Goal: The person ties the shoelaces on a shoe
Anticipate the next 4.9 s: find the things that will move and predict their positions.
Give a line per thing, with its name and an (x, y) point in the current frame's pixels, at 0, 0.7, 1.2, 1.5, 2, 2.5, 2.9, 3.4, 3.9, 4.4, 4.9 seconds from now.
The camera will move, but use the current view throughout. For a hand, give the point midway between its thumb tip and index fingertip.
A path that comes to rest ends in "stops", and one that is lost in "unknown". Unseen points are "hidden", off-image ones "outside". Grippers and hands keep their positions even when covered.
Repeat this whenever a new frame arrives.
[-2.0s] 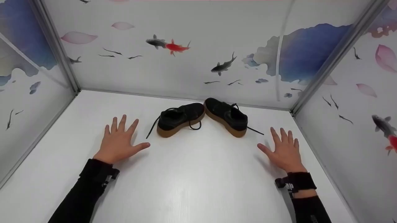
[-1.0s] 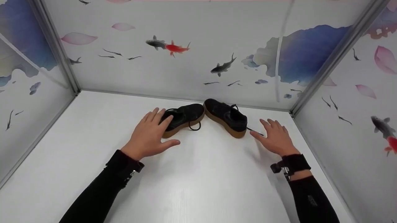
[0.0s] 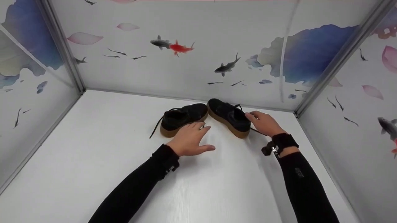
black shoe with brown sole: (229, 117) (229, 118) (229, 120) (228, 121) (226, 125) (220, 135) (217, 144) (212, 152) (208, 157) (204, 162) (204, 162)
black shoelace: (234, 109) (234, 110) (233, 112) (232, 112) (230, 115) (224, 124) (221, 132) (217, 141) (212, 146) (209, 149) (209, 150)
left hand: (214, 137) (220, 136) (220, 134) (219, 131) (217, 128) (219, 132) (215, 142) (208, 152) (202, 156) (198, 161) (198, 161)
right hand: (249, 115) (248, 121) (245, 123) (243, 124) (240, 127) (234, 139) (230, 149) (226, 158) (222, 162) (219, 166) (219, 167)

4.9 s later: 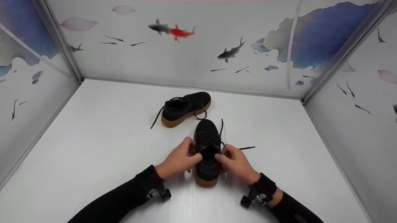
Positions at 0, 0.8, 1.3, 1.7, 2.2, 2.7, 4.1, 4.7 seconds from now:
left hand: (201, 152) (200, 154) (199, 156) (201, 155) (209, 149) (210, 151) (190, 127) (198, 134)
right hand: (222, 158) (222, 160) (222, 162) (221, 164) (223, 156) (223, 155) (217, 148) (215, 148)

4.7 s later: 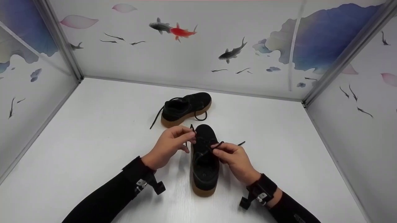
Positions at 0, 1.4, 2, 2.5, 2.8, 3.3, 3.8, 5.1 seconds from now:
black shoelace: (208, 147) (211, 146) (216, 142) (218, 140) (219, 137) (220, 133) (221, 130) (218, 124)
left hand: (198, 135) (195, 127) (199, 118) (204, 118) (206, 116) (208, 113) (216, 114) (223, 122)
right hand: (215, 150) (234, 135) (230, 126) (227, 122) (226, 119) (227, 113) (228, 111) (226, 110)

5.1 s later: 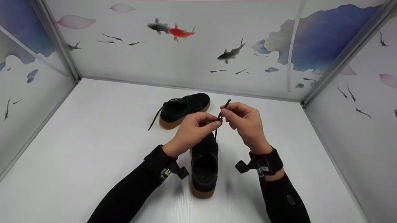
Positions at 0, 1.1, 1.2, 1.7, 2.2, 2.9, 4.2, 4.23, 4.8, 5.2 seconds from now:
black shoelace: (217, 126) (217, 121) (218, 120) (216, 122) (216, 122) (215, 118) (213, 124) stops
left hand: (222, 123) (221, 122) (220, 121) (218, 120) (218, 120) (217, 117) stops
right hand: (225, 112) (224, 110) (223, 112) (222, 124) (221, 127) (227, 121) (219, 134) (220, 134) (220, 135) (215, 139)

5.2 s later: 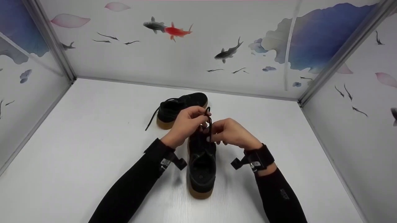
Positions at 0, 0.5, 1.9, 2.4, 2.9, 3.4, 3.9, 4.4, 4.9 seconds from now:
black shoelace: (210, 125) (212, 124) (211, 131) (208, 138) (206, 143) (206, 147) (205, 148) stops
left hand: (211, 118) (210, 114) (198, 125) (194, 129) (185, 131) (181, 134) (180, 135) (182, 136) (184, 138)
right hand: (213, 139) (221, 133) (245, 120) (241, 125) (240, 131) (242, 134) (245, 134) stops

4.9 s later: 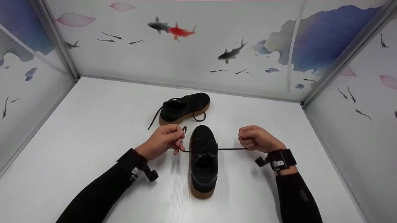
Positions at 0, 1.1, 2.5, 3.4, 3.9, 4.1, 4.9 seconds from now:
black shoelace: (207, 150) (207, 148) (208, 147) (204, 144) (200, 144) stops
left hand: (186, 137) (195, 139) (195, 141) (194, 141) (195, 139) (194, 139) (191, 137)
right hand: (246, 137) (234, 135) (231, 128) (212, 140) (206, 151) stops

